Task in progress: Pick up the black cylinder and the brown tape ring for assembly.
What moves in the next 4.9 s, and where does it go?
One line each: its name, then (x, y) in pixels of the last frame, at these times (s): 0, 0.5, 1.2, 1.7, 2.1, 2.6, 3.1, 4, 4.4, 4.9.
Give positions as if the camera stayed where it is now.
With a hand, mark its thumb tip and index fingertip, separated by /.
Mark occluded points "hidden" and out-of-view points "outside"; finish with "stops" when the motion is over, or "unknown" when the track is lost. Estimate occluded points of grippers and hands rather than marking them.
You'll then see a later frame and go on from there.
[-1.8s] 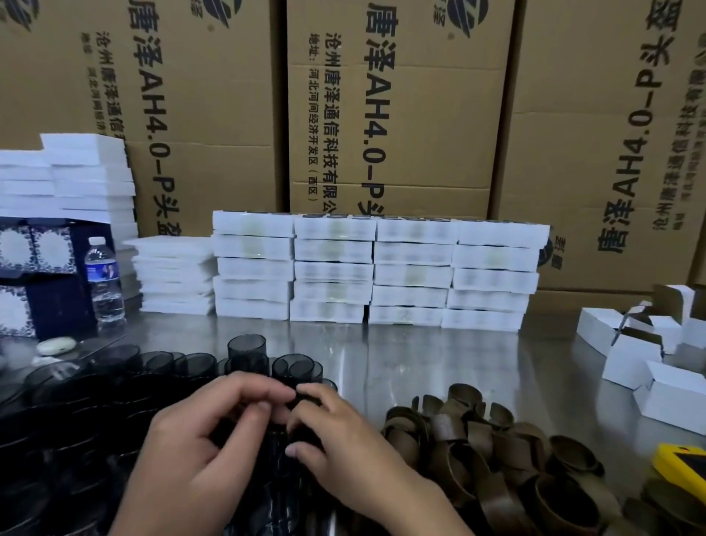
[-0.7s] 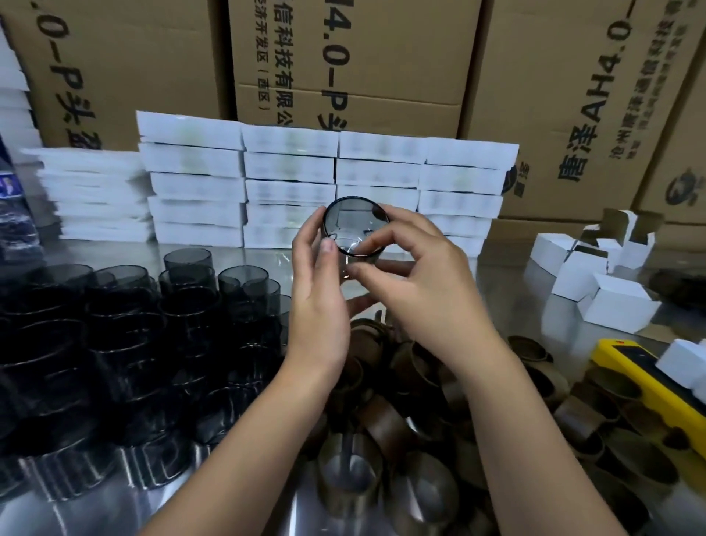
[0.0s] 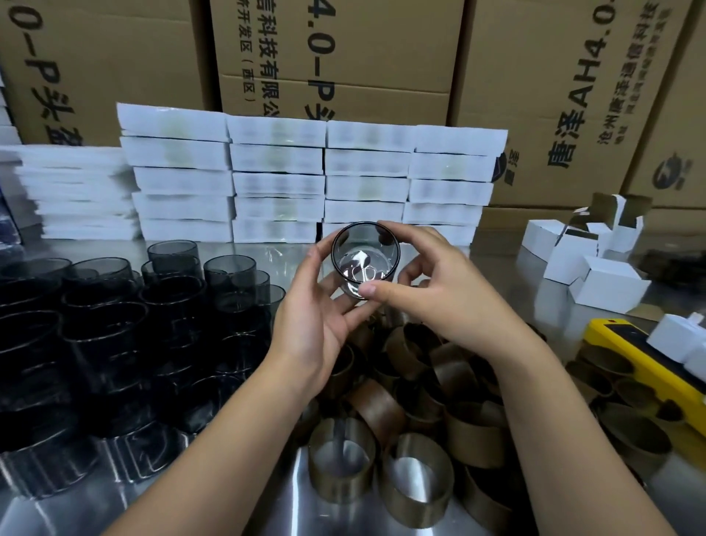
smoky black glass cylinder: (365, 257) (370, 274) (372, 267) (345, 274) (325, 262) (335, 268) (354, 267) (337, 255) (335, 265) (366, 270)
brown tape ring: hidden hidden hidden (400, 313) (411, 314) (438, 271) (383, 251) (368, 267) (364, 270) (378, 271)
left hand: (325, 243)/(352, 233) (341, 265)/(368, 254) (399, 316)/(374, 224) (384, 289)/(352, 259) (361, 257)/(331, 230) (359, 255)/(339, 245) (348, 248)/(367, 251) (368, 293)/(349, 240) (369, 294)/(356, 242) (371, 276)/(376, 248)
right hand: (358, 286)/(371, 221) (362, 319)/(366, 234) (394, 242)/(386, 257) (394, 291)/(423, 317) (399, 305)/(423, 327) (425, 225)/(411, 266) (391, 279)/(418, 273) (391, 273)/(386, 231) (393, 267)/(385, 248) (415, 236)/(373, 256)

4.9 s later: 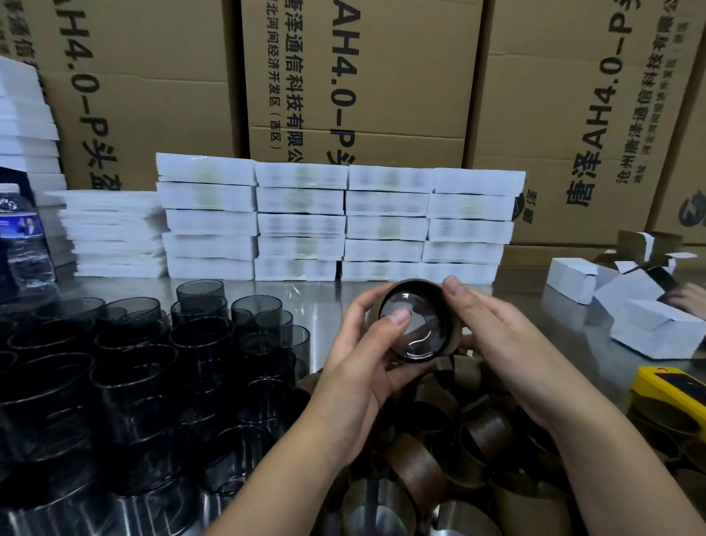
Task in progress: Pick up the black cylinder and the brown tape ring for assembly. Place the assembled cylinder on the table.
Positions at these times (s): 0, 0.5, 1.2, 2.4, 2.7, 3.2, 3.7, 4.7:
smoky black glass cylinder: (415, 322) (421, 332) (413, 332) (451, 315) (433, 309) stops
brown tape ring: (419, 319) (423, 333) (412, 339) (450, 319) (432, 312) stops
smoky black glass cylinder: (257, 318) (257, 318) (257, 318) (257, 318) (257, 318) (257, 318) (262, 320) (386, 311)
left hand: (409, 323)/(408, 291) (398, 295)/(432, 305) (368, 305)/(427, 316) (416, 339)/(444, 343) (410, 337)/(433, 355) (395, 350)/(374, 383) (371, 352)/(357, 370) (388, 300)/(352, 283)
right hand: (454, 282)/(406, 300) (450, 276)/(397, 300) (437, 287)/(400, 298) (468, 312)/(457, 300) (402, 278)/(382, 276) (280, 315)/(263, 295) (280, 315)/(278, 307) (411, 294)/(403, 300)

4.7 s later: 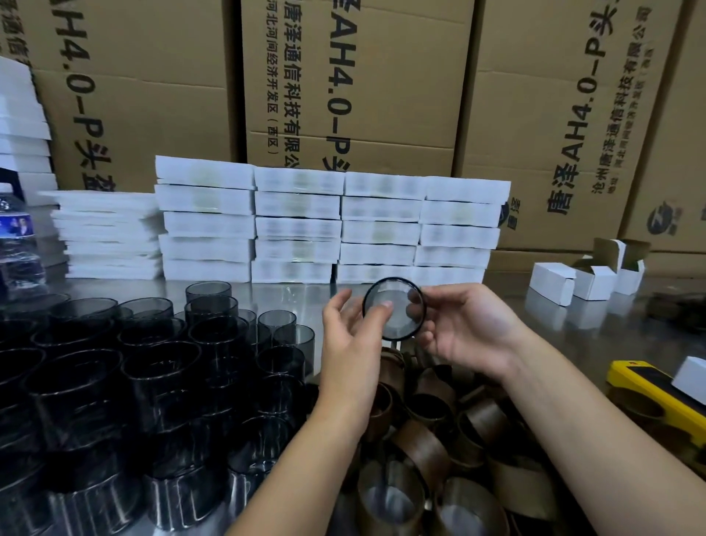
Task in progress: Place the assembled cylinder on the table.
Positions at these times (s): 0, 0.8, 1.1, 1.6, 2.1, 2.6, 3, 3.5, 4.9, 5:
smoky black glass cylinder: (394, 309) (368, 308) (369, 307) (362, 311) (361, 308) (395, 318) (393, 314) (385, 315) (386, 323) (387, 321)
brown tape ring: hidden hidden hidden (420, 303) (440, 285) (433, 307) (419, 307) (405, 311) stops
left hand: (396, 299)/(360, 284) (373, 286)/(360, 291) (372, 284)/(360, 283) (367, 284)/(350, 279) (340, 276)/(349, 282) (404, 290)/(398, 289) (455, 329)/(381, 278) (410, 321)/(389, 284) (426, 334)/(406, 289) (421, 328)/(404, 288)
right hand: (416, 294)/(408, 299) (442, 311)/(440, 323) (410, 314)/(420, 340) (410, 274)/(408, 294) (431, 269)/(435, 253) (437, 281)/(446, 288) (428, 286)/(442, 302) (425, 306)/(419, 286) (426, 302)/(422, 299) (425, 297)/(423, 297)

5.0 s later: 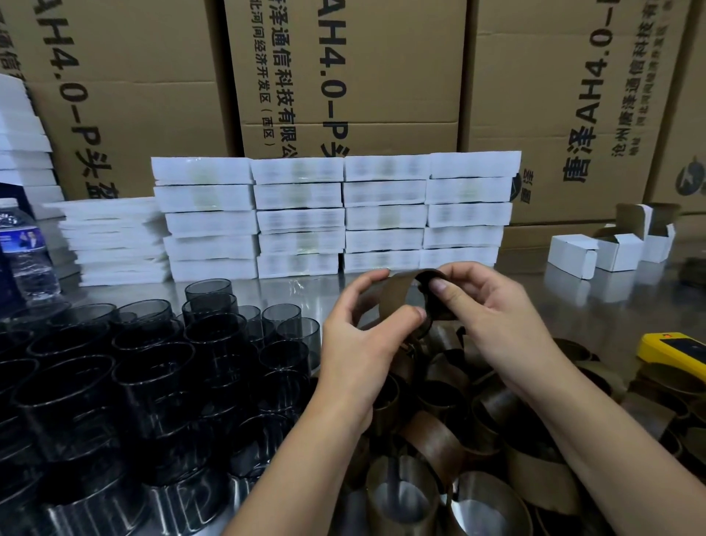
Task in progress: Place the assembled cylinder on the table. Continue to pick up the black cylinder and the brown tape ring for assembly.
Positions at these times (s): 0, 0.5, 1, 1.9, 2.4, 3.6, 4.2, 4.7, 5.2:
smoky black glass cylinder: (388, 307) (420, 305) (422, 304) (415, 307) (395, 223) (415, 296) stops
brown tape ring: (410, 298) (425, 295) (423, 307) (416, 316) (398, 211) (415, 300) stops
smoky black glass cylinder: (157, 382) (157, 382) (157, 382) (157, 382) (157, 382) (157, 382) (157, 382) (163, 395) (373, 245)
left hand: (424, 313)/(404, 271) (413, 282)/(424, 273) (393, 273)/(428, 283) (366, 278)/(413, 294) (359, 279)/(331, 258) (401, 311)/(420, 306) unknown
right hand: (428, 279)/(426, 278) (453, 252)/(405, 270) (452, 257)/(417, 262) (442, 269)/(397, 303) (399, 216)/(399, 187) (447, 285)/(423, 285) (223, 361)/(194, 330) (183, 372)/(175, 352) (403, 249)/(387, 251)

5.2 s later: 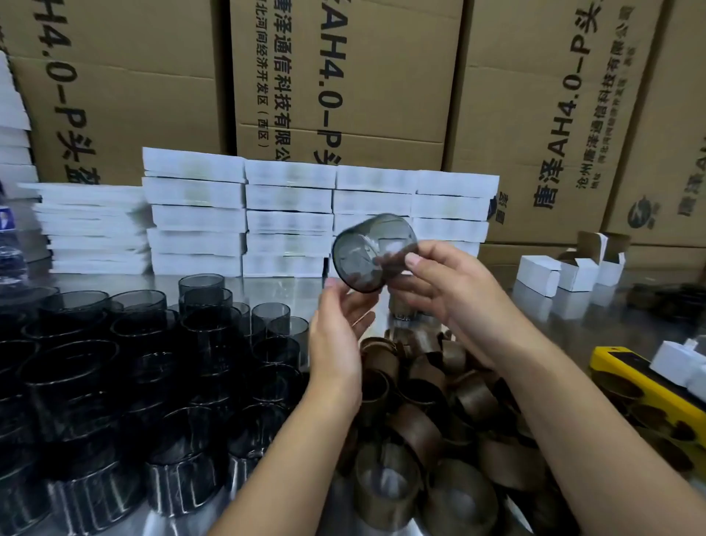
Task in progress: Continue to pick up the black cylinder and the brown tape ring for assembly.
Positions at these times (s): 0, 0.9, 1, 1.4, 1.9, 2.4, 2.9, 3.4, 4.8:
smoky black glass cylinder: (374, 252) (309, 283) (309, 283) (355, 297) (378, 299) (377, 298) (370, 301) (391, 301) (395, 310)
brown tape ring: hidden hidden (373, 372) (422, 302) (408, 277) (398, 288) (395, 293) (395, 297) (394, 319)
left hand: (335, 276)/(371, 275) (279, 265)/(305, 261) (270, 271)/(305, 259) (344, 267)/(345, 279) (355, 267)/(379, 274) (413, 299)/(361, 272) (402, 306)/(373, 271) (401, 294)/(386, 280) (354, 280)/(395, 299)
right hand: (401, 258)/(386, 258) (364, 400)/(356, 394) (371, 367)/(368, 367) (423, 274)/(417, 296) (411, 303)/(429, 304) (403, 314)/(411, 255) (417, 295)/(410, 272) (421, 287)/(413, 282) (420, 281)/(392, 310)

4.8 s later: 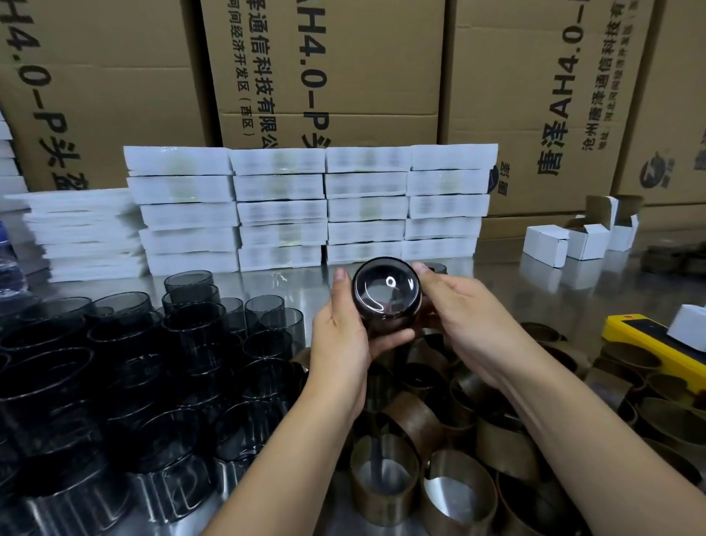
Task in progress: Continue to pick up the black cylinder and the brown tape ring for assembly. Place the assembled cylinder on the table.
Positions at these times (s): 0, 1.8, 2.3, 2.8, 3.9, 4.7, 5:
smoky black glass cylinder: (386, 293) (424, 295) (424, 295) (424, 295) (424, 295) hidden hidden
brown tape ring: (387, 303) (424, 297) (424, 297) (424, 297) (424, 297) hidden hidden
smoky black glass cylinder: (195, 330) (195, 330) (192, 334) (293, 250) (378, 291) (368, 292) (365, 297)
brown tape ring: hidden hidden hidden hidden (422, 325) (420, 266) (399, 277)
left hand: (338, 264)/(383, 281) (433, 327)/(431, 334) unknown
right hand: (408, 260)/(381, 293) (363, 261)/(352, 261) (199, 342)/(185, 323) (312, 236)/(306, 243) (426, 319)/(460, 321) (432, 267)/(451, 260) (411, 290)/(421, 274)

